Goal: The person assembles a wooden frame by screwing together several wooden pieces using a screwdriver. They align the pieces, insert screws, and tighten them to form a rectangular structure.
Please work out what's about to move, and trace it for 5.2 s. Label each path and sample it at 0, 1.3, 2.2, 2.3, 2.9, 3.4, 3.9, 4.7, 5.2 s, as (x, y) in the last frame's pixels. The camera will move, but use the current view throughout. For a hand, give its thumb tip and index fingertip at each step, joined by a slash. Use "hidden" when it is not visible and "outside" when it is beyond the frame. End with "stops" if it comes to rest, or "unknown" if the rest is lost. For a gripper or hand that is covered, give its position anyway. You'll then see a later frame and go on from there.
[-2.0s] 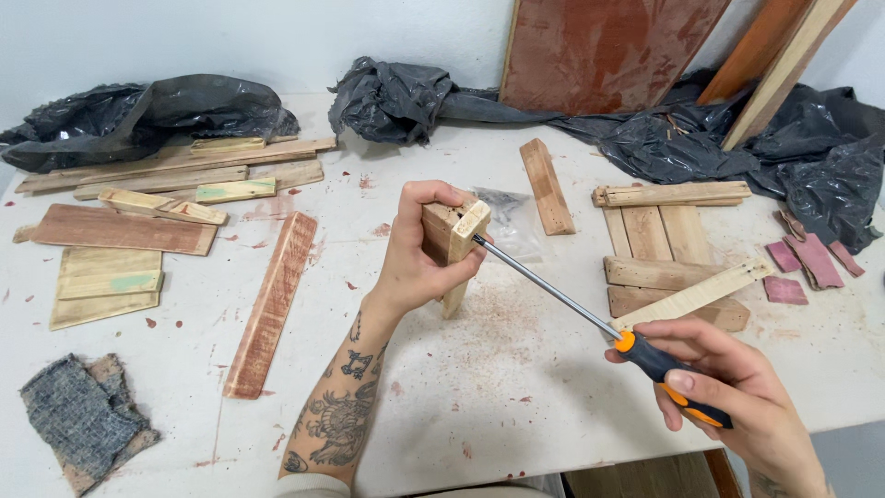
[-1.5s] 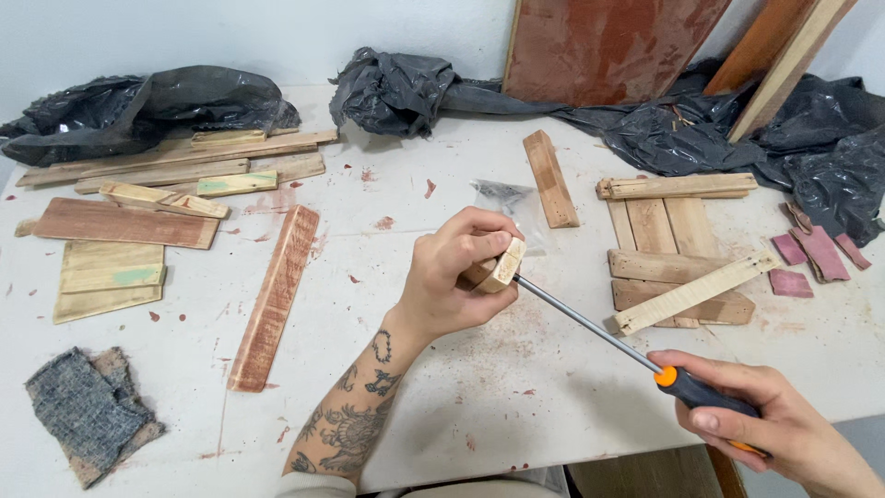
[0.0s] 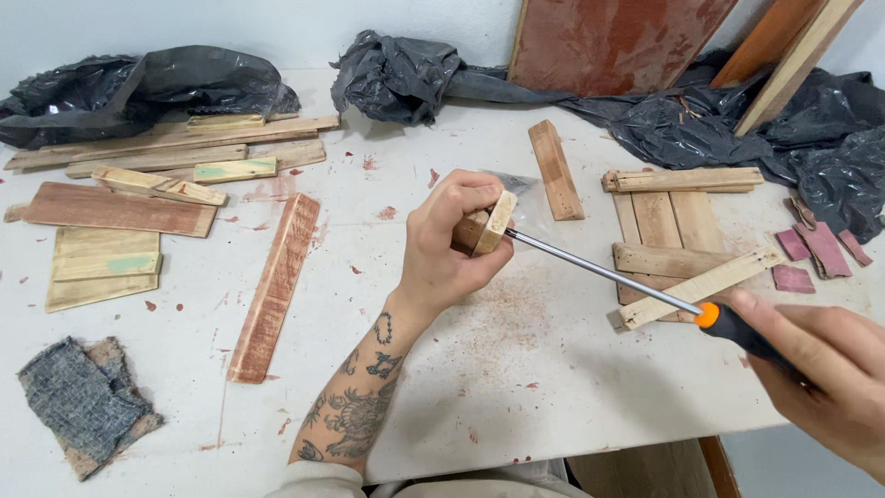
black and orange screwdriver: (694, 310) (671, 322) (672, 337) (673, 319) (689, 316) (683, 322) (682, 333) (696, 339) (695, 343)
right hand: (753, 347)/(736, 299) (737, 373)/(693, 324) (742, 380)/(695, 344) (737, 377)/(701, 326) (765, 366)/(733, 338) (766, 380)/(752, 336) (764, 373)/(737, 338) (762, 386)/(752, 336) (753, 396)/(747, 330)

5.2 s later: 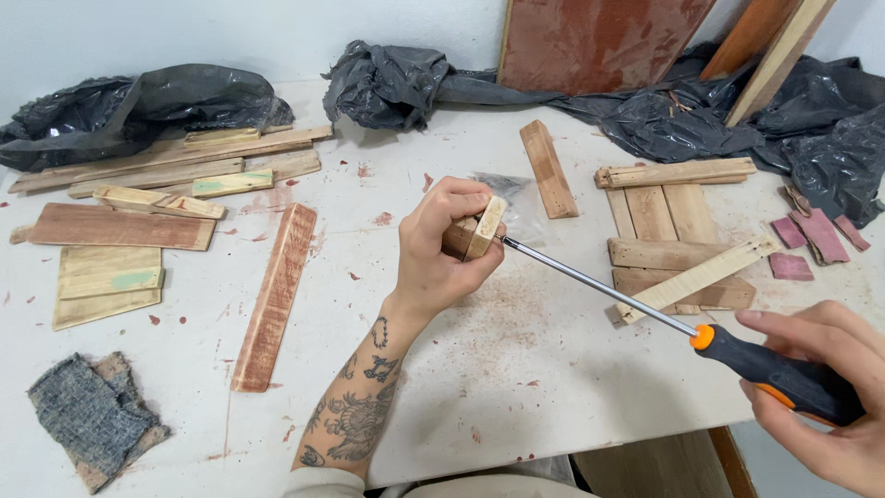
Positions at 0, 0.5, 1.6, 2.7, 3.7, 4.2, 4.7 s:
black and orange screwdriver: (691, 332) (689, 329) (692, 328) (688, 327) (693, 323) (720, 341) (582, 250)
left hand: (498, 232)/(484, 204) (497, 231)/(481, 204) (497, 228)/(479, 201) (494, 229)/(478, 201) (497, 225)/(479, 200) (491, 230)/(478, 201) (511, 239)/(499, 215)
right hand: (751, 382)/(741, 316) (761, 384)/(730, 313) (752, 387)/(739, 320) (755, 385)/(744, 311) (769, 336)/(735, 332) (670, 314)/(712, 337) (512, 244)/(517, 259)

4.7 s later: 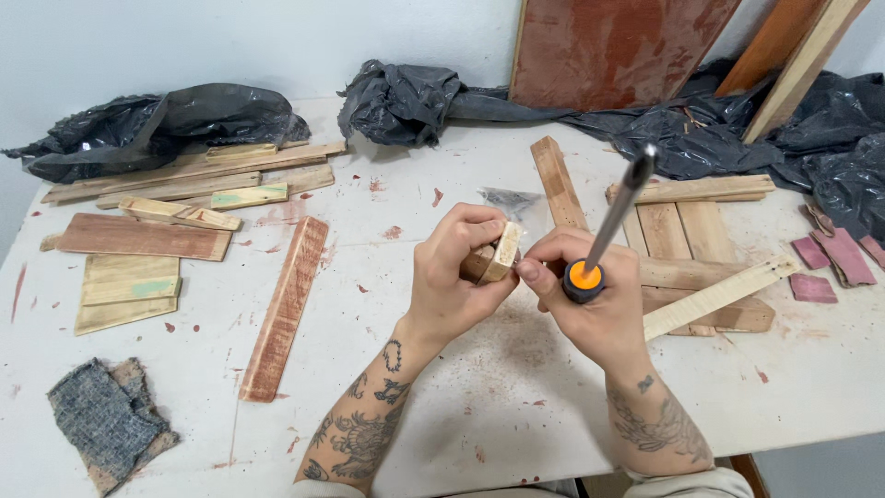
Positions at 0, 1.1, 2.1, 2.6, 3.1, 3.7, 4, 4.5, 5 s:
black and orange screwdriver: (589, 267) (592, 183) (532, 185) (486, 231) (465, 240) (573, 162) (620, 174) (605, 201) (626, 186)
long pale wooden slat: (496, 271) (466, 255) (466, 252) (443, 285) (426, 279) (386, 263) (395, 258) (407, 264) (409, 266)
short thick wooden block: (476, 264) (443, 241) (444, 239) hidden hidden (540, 171) (600, 182) (587, 200) (594, 208)
left hand: (518, 255)/(505, 231) (483, 222)/(463, 206) (489, 222)/(464, 209) (409, 209)/(388, 183) (372, 203)/(347, 175) (301, 211)/(320, 185) (323, 203)/(337, 176) (344, 204)/(355, 179) (356, 207)/(363, 181)
right hand: (518, 260)/(523, 275) (578, 220)/(581, 206) (518, 226)/(537, 225) (478, 310)/(487, 287) (485, 327)/(473, 294) (555, 214)/(552, 171) (600, 201)/(609, 187) (596, 218)/(600, 211) (614, 220)/(632, 198)

